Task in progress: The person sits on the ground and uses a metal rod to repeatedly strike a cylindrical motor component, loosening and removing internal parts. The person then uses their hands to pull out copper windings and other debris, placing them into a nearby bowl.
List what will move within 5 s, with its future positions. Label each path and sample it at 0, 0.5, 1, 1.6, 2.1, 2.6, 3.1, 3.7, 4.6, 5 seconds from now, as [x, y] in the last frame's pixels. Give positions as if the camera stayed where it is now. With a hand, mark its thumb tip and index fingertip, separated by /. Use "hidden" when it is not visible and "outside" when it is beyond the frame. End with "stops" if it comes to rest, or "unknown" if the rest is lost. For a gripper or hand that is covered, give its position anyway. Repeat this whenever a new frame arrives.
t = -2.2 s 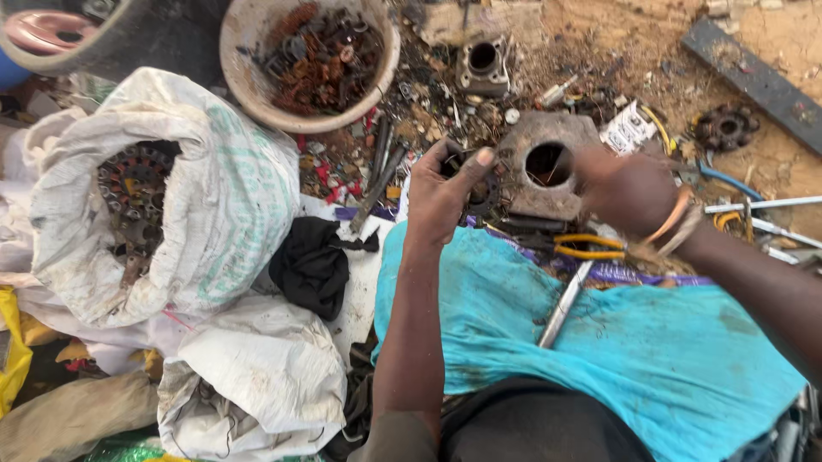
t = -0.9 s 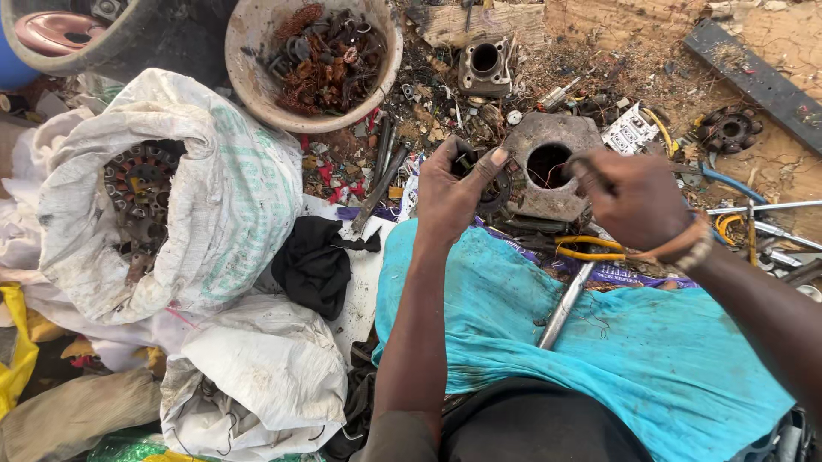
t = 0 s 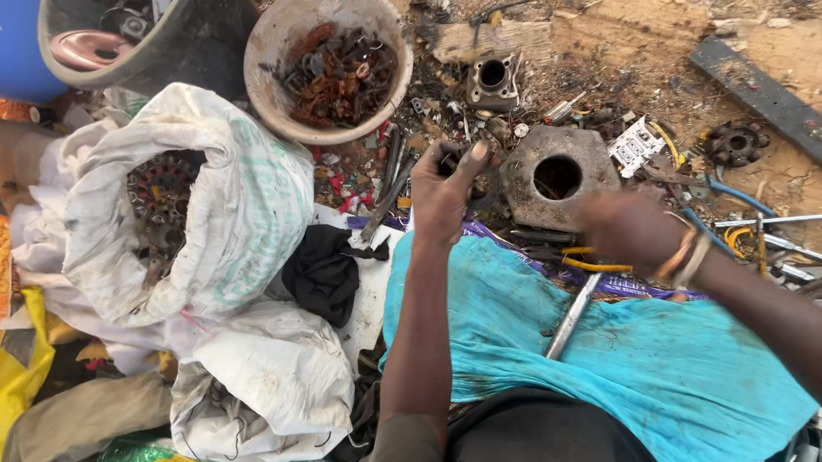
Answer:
round toothed motor stator: [465, 175] [477, 182] [490, 175] [484, 177] [488, 182] [511, 185] [509, 199] [524, 183] [501, 177] [476, 161]
thin copper wire: hidden hidden [561, 176] [562, 179] [557, 183] [558, 188] [559, 193] hidden hidden hidden
left hand: [488, 152]/[479, 162] [498, 152]/[486, 164] [517, 146]/[492, 163] [510, 153]/[494, 168] [507, 169]/[486, 178] [539, 174]/[506, 173] [528, 185]/[518, 188] [481, 175]/[508, 170] [520, 155]/[496, 163] [495, 141]/[473, 145]
right hand: [580, 232]/[566, 226] [547, 216]/[528, 204] [587, 190]/[581, 198] [609, 198]/[606, 203] [657, 171]/[655, 162] [576, 239]/[555, 214] [606, 212]/[572, 195] [562, 214]/[556, 195] [595, 225]/[567, 210] [575, 269]/[541, 243]

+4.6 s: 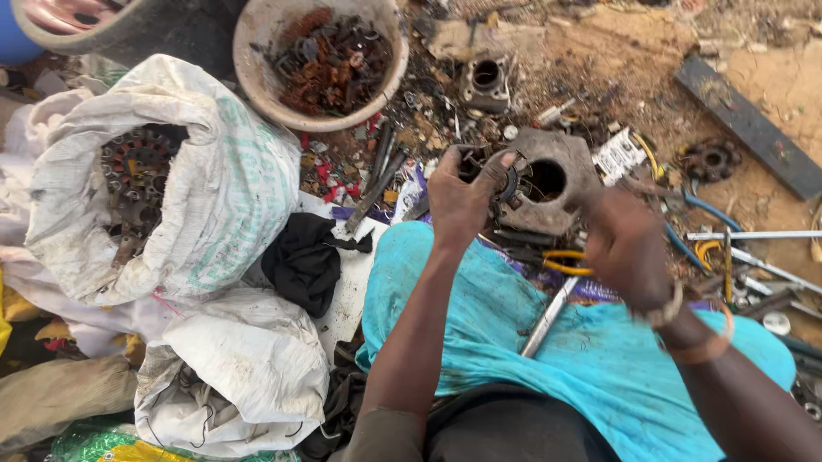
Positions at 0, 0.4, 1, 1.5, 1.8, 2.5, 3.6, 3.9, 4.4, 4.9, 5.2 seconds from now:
round toothed motor stator: [489, 177] [466, 159] [489, 175] [460, 167] [439, 166] [468, 163] [494, 143] [507, 151] [502, 155] [510, 161] [501, 159]
left hand: [509, 156]/[486, 162] [487, 140]/[464, 143] [505, 155]/[489, 152] [471, 151]/[472, 155] [447, 141]/[445, 141] [474, 136]/[467, 136] [518, 129]/[510, 125] [531, 142]/[509, 134] [517, 133]/[512, 143] [527, 141]/[512, 141] [521, 136]/[503, 134]
right hand: [577, 230]/[551, 213] [555, 271]/[524, 244] [537, 218]/[530, 215] [544, 216]/[552, 220] [564, 215]/[560, 207] [553, 223]/[531, 202] [559, 210]/[550, 187] [569, 211]/[555, 198] [574, 201]/[563, 187] [556, 201]/[553, 170] [545, 216]/[524, 215]

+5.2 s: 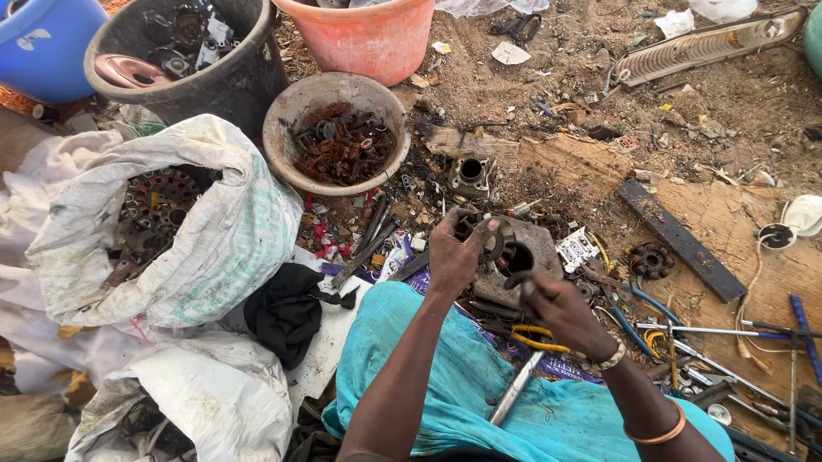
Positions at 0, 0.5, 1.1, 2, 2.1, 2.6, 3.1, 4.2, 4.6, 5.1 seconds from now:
round toothed motor stator: [484, 236] [479, 230] [486, 238] [481, 224] [477, 219] [484, 232] [477, 225] [485, 246] [499, 256] [474, 259]
left hand: [501, 220]/[487, 218] [491, 208]/[479, 210] [503, 231]/[487, 225] [498, 207]/[488, 209] [491, 198]/[482, 201] [504, 212]/[485, 208] [475, 205]/[470, 201] [502, 240]/[487, 230] [520, 261]/[502, 249] [489, 245]/[482, 242]
right hand: [518, 290]/[500, 288] [514, 284]/[505, 289] [510, 302]/[493, 294] [550, 256]/[538, 241] [530, 273]/[517, 263] [548, 271]/[526, 254] [530, 283]/[516, 254] [574, 272]/[555, 262] [558, 268]/[565, 263] [561, 246]/[556, 246]

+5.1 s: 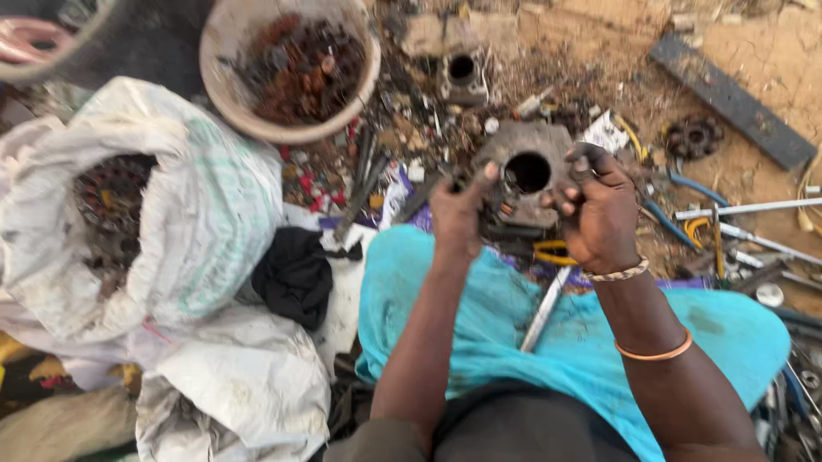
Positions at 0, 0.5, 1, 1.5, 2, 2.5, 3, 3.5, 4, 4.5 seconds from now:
round toothed motor stator: [477, 193] [510, 188] [516, 203] [487, 184] [499, 180] [482, 168] [465, 177] [522, 178] stops
black rag: [294, 275] [294, 275] [294, 275] [294, 275] [294, 275] [294, 275] [294, 275] [294, 275] [293, 273] [358, 233]
left hand: [492, 170]/[484, 164] [501, 156]/[503, 152] [532, 210]/[508, 179] [492, 170]/[471, 161] [511, 168]/[485, 172] [498, 152]/[475, 153] [467, 142]/[451, 149] [471, 166]/[440, 149] [317, 263]/[285, 251] [379, 282]/[357, 250]
right hand: [583, 154]/[576, 155] [551, 215]/[539, 161] [548, 202]/[540, 184] [560, 196]/[545, 181] [550, 206]/[543, 181] [540, 185]/[533, 163] [629, 241]/[599, 202] [676, 203]/[584, 184] [619, 227]/[534, 205] [509, 207]/[451, 186]

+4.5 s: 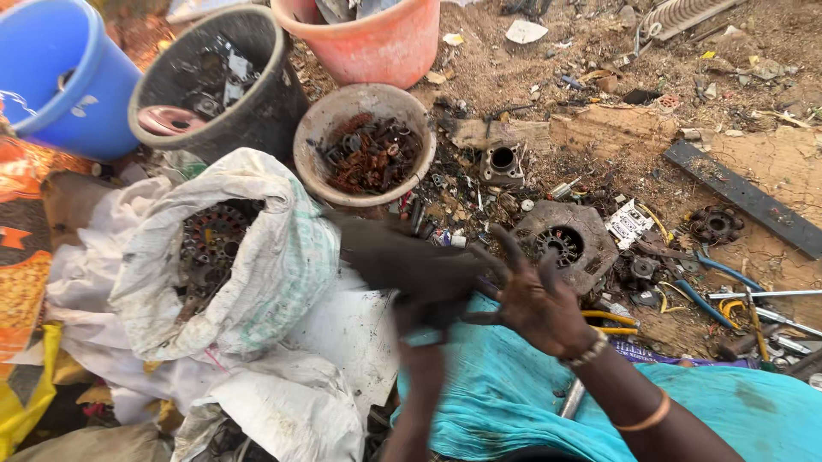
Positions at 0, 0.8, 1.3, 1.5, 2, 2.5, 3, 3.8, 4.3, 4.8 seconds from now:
round toothed motor stator: [557, 248] [557, 248] [557, 248] [557, 248] [557, 248] [557, 248] [557, 248] [555, 238] [533, 257] [571, 253]
black rag: [417, 273] [599, 184] [601, 252] [530, 231] [563, 254] [604, 315] [475, 278] [343, 332] stops
left hand: [434, 317]/[417, 287] [600, 170]/[578, 158] [604, 254]/[600, 240] [546, 218]/[544, 216] [554, 224]/[568, 218] [617, 283]/[612, 264] [454, 244]/[452, 244] [568, 224]/[532, 226] [539, 241]/[537, 242] [572, 239]/[565, 235]
right hand: [555, 254]/[502, 238] [720, 235]/[594, 198] [659, 251]/[592, 232] [681, 293]/[596, 265] [615, 293]/[634, 258] [612, 316]/[700, 244] [529, 402]/[515, 362] [593, 231]/[626, 196] [598, 233]/[597, 229] [633, 262]/[623, 238]

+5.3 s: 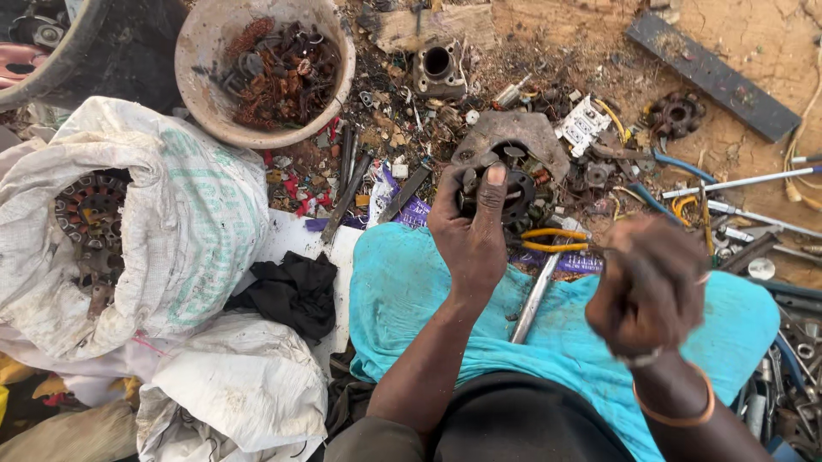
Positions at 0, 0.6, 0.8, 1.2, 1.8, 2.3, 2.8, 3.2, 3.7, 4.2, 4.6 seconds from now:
round toothed motor stator: [505, 195] [527, 211] [525, 205] [535, 183] [490, 182] [457, 191] [463, 202] [491, 211] [479, 220] [477, 212] [473, 202]
thin copper wire: [591, 248] [600, 182] [604, 172] [600, 200] [580, 202] [560, 200] [542, 198] [528, 196] hidden hidden hidden
left hand: [497, 173]/[494, 173] [531, 180]/[533, 179] [543, 183]/[538, 181] [562, 176]/[534, 179] [517, 173]/[516, 161] [482, 185]/[475, 182] [491, 182]/[480, 180] [507, 187]/[488, 190] [492, 190]/[485, 183] [498, 193]/[494, 180] [498, 185]/[488, 181]
right hand: [606, 242]/[605, 227] [612, 168]/[635, 162] [614, 182]/[614, 153] [663, 154]/[654, 147] [614, 151]/[611, 151] [585, 183]/[579, 178] [623, 197]/[640, 171] [554, 234]/[533, 207] [570, 231]/[546, 207] [556, 231]/[554, 195] [550, 247]/[536, 231]

